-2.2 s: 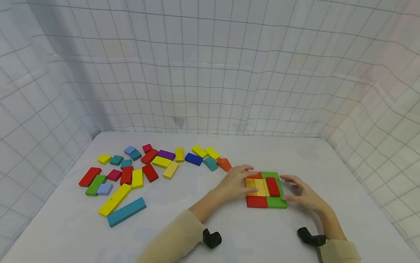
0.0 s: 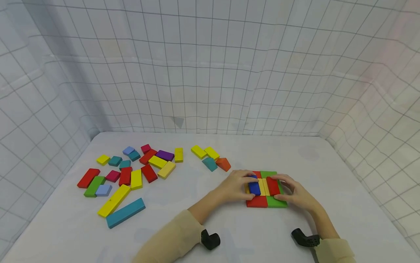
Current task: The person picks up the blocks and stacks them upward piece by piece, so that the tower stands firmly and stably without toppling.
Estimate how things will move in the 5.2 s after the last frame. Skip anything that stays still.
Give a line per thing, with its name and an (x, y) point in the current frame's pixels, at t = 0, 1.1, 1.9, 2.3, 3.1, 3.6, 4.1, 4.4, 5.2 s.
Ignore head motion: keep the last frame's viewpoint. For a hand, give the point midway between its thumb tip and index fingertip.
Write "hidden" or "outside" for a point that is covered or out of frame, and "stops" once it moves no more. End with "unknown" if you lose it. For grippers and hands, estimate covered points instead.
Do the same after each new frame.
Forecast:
long teal block: (125, 213) (125, 213) (125, 213) (126, 212) (195, 186) (248, 179) (263, 180) stops
left hand: (250, 188) (236, 183) (132, 206) (122, 216) (188, 188) (240, 182) (256, 181) (256, 181) (253, 183)

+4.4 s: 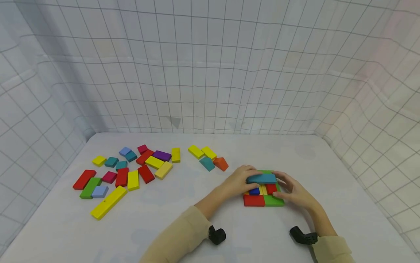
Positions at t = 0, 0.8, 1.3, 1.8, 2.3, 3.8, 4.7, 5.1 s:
long yellow block: (109, 202) (109, 202) (109, 202) (109, 202) (109, 202) (110, 202) (235, 187) (262, 189)
left hand: (254, 180) (250, 183) (250, 183) (250, 183) (249, 183) (101, 208) (221, 189) (249, 190)

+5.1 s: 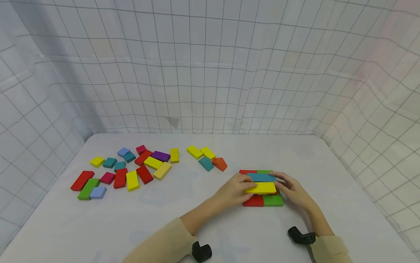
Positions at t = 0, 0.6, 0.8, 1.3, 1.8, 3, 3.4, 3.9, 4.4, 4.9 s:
short yellow block: (194, 152) (194, 152) (194, 152) (194, 152) (194, 152) (194, 152) (196, 152) (203, 150) (258, 173) (267, 180)
left hand: (248, 190) (252, 190) (252, 189) (249, 184) (249, 184) (214, 158) (191, 152) (198, 151) (251, 176) (261, 183)

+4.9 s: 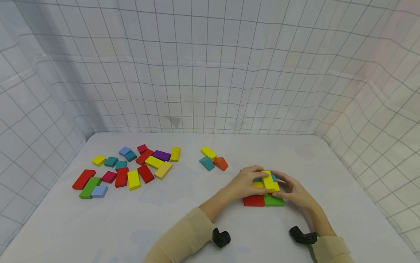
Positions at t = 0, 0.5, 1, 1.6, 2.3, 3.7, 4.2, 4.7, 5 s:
short yellow block: (209, 153) (209, 153) (208, 152) (210, 154) (252, 176) (260, 181) stops
pale yellow block: (163, 170) (163, 170) (163, 170) (163, 170) (163, 170) (163, 170) (164, 170) (164, 169) (172, 168)
left hand: (261, 183) (258, 179) (207, 150) (205, 153) (247, 177) (249, 179) (176, 168) (158, 173) (166, 170)

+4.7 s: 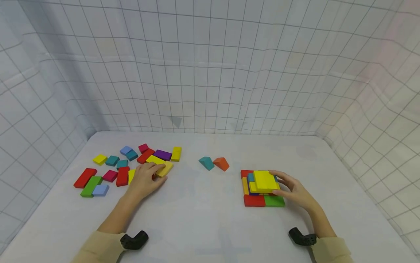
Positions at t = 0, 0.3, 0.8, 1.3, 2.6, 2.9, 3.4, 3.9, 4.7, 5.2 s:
pale yellow block: (165, 169) (173, 167) (241, 165) (264, 173) stops
short yellow block: (177, 153) (177, 153) (177, 153) (177, 153) (177, 153) (177, 154) (184, 154) (229, 160) (266, 183) (266, 182)
left hand: (159, 172) (167, 170) (231, 169) (255, 174) (182, 151) (174, 154) (177, 155) (219, 164) (254, 187) (257, 185)

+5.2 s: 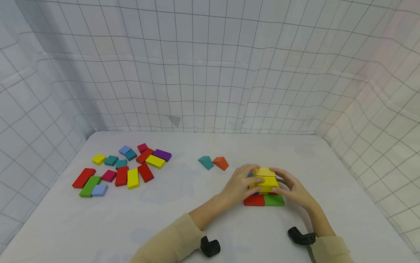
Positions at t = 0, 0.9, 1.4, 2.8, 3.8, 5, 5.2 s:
red block: (146, 172) (146, 172) (146, 172) (178, 167) (263, 170) stops
left hand: (256, 185) (241, 175) (154, 168) (170, 168) (254, 170) (233, 168) (196, 167)

